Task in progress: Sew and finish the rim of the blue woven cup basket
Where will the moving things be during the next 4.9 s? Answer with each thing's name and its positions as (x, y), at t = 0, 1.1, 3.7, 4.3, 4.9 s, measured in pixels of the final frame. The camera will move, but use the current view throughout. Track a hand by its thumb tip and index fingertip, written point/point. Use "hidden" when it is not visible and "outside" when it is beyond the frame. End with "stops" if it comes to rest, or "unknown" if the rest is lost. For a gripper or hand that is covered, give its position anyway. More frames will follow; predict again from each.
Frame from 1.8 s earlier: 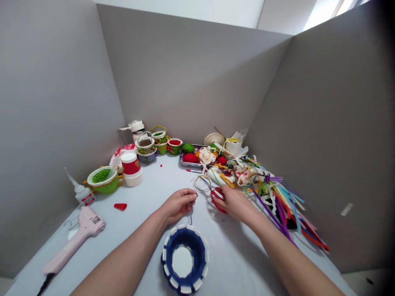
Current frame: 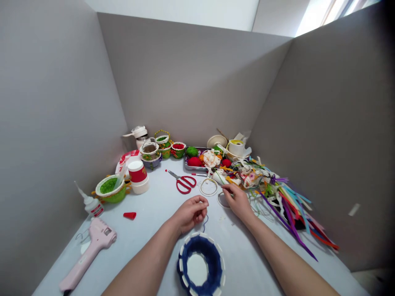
cream yarn bundle: (211, 159) (213, 148) (203, 147) stops
left hand: (209, 205)/(207, 204) (208, 203)/(206, 204) (208, 203)/(206, 204) (206, 200)/(205, 198) (202, 196)/(202, 196)
right hand: (225, 189)/(222, 188) (215, 150)/(217, 150) (213, 155)/(214, 155) (211, 156)/(212, 159) (212, 164)/(213, 167)

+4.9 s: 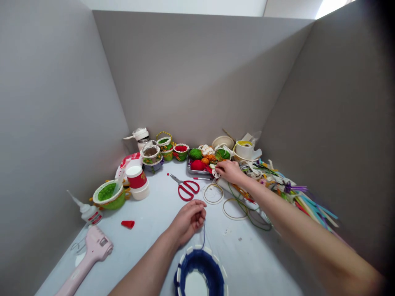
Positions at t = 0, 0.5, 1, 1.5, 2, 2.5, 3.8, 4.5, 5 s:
red and gold ribbon piece: hidden hidden hidden (199, 184) (201, 179) (200, 178) (201, 205) (189, 197) (187, 165)
white cord tangle: (214, 171) (210, 169) (219, 169) (217, 167) (223, 169) (225, 167) (223, 168) stops
left hand: (204, 207)/(204, 206) (199, 199)/(205, 204) (200, 201)/(205, 204) (201, 202)/(204, 203) (201, 204)/(204, 204) (202, 204)/(205, 204) (204, 205)/(202, 204) (196, 198)/(193, 196) (193, 197)/(193, 197)
right hand: (216, 169)/(217, 172) (213, 172)/(215, 173) (218, 163)/(220, 167) (217, 158)/(217, 162) (228, 164)/(227, 162) (206, 177)/(207, 174) (228, 161)/(225, 157) (192, 193)/(194, 196) (201, 149)/(201, 151)

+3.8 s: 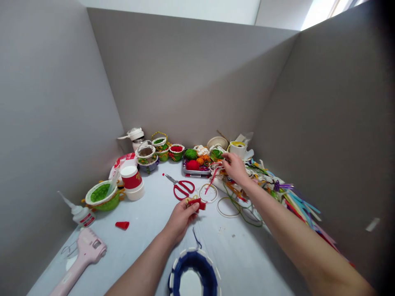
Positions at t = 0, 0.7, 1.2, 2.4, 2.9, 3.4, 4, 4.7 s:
green woven cup basket: (217, 154) (217, 154) (217, 154) (217, 154) (214, 151) (224, 138) (217, 153) (209, 155)
red and gold ribbon piece: (197, 203) (185, 196) (184, 164) stops
left hand: (199, 203)/(198, 203) (192, 197)/(189, 194) (189, 196)/(188, 196) (191, 198)/(191, 199) (191, 198)/(191, 199) (192, 199)/(192, 199) (192, 198)/(192, 199) (188, 194)/(188, 191)
right hand: (223, 160)/(220, 157) (187, 192)/(189, 195) (196, 149)/(197, 152) (208, 145)/(209, 137) (214, 158)/(218, 145) (222, 146)/(228, 130) (224, 154)/(221, 150) (218, 147)/(217, 149)

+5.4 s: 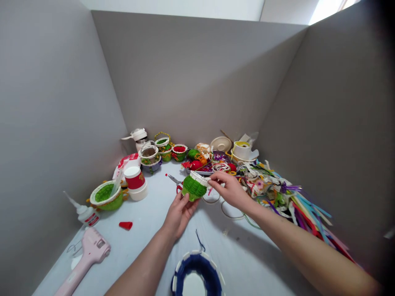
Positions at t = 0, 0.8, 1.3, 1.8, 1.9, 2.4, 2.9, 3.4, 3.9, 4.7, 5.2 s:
green woven cup basket: (195, 186) (187, 185) (171, 180) (169, 181) (168, 181) (181, 181) (176, 180) (162, 177) stops
long green yarn strand: (256, 216) (256, 216) (256, 213) (276, 171) (262, 186) (208, 209) (192, 227) (190, 225) (189, 227) (184, 228) (126, 179)
left hand: (189, 194)/(189, 186) (177, 190)/(183, 188) (165, 188)/(169, 188) (165, 188)/(170, 186) (164, 188)/(171, 185) (175, 189)/(184, 186) (167, 187)/(175, 184) (161, 186)/(165, 185) (191, 196)/(195, 205) (206, 191)/(205, 195) (91, 171)/(98, 173)
right hand: (210, 181)/(209, 183) (211, 166)/(207, 159) (236, 121)/(233, 132) (299, 130)/(282, 104) (266, 154)/(247, 143) (197, 229)/(184, 232) (228, 194)/(219, 190) (216, 194)/(214, 195) (205, 192)/(204, 193) (203, 192)/(205, 196) (232, 173)/(233, 180)

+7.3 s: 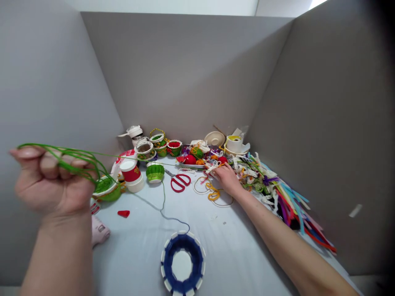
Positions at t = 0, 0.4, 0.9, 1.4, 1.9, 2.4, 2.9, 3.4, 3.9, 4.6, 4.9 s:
long green yarn strand: hidden (183, 194) (182, 207) (171, 217) (172, 216) (172, 216) (172, 216) (194, 205) (196, 207) (193, 196) (192, 191)
white fabric strip: hidden hidden (215, 182) (214, 181) (213, 180) (213, 180) (216, 184) (223, 187) stops
right hand: (214, 173)/(213, 176) (201, 184)/(200, 187) (216, 188)/(213, 178) (223, 189)/(221, 188) (214, 182)/(212, 175) (219, 186)/(215, 178) (226, 186)/(223, 187) (233, 189)/(227, 186) (222, 181)/(220, 181) (229, 171)/(228, 174) (231, 177)/(231, 180)

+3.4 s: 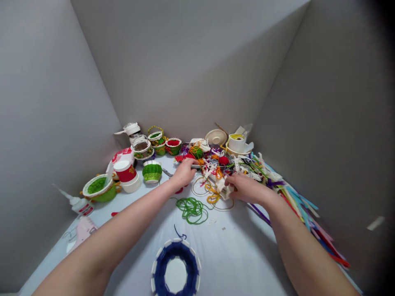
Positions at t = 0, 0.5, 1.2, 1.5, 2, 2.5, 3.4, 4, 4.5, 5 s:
long green yarn strand: (191, 209) (194, 210) (191, 199) (190, 193) (192, 197) (196, 201) (192, 199) (188, 197) (186, 205) (186, 205)
white fabric strip: (223, 189) (221, 190) (224, 185) (223, 187) (225, 184) (222, 155) (220, 184) (220, 180) (221, 180) (225, 182)
left hand: (194, 168)/(198, 165) (219, 190)/(218, 182) (209, 175)/(208, 176) (203, 169)/(203, 169) (217, 185)/(216, 169) (205, 193)/(207, 195) (182, 201)/(183, 201) (177, 188)/(175, 189) (205, 186)/(209, 180) (221, 191)/(223, 191)
right hand: (234, 192)/(227, 188) (222, 183)/(220, 183) (229, 173)/(229, 175) (232, 179)/(232, 182) (226, 170)/(224, 173) (230, 137)/(229, 137) (222, 176)/(213, 175) (225, 189)/(226, 192) stops

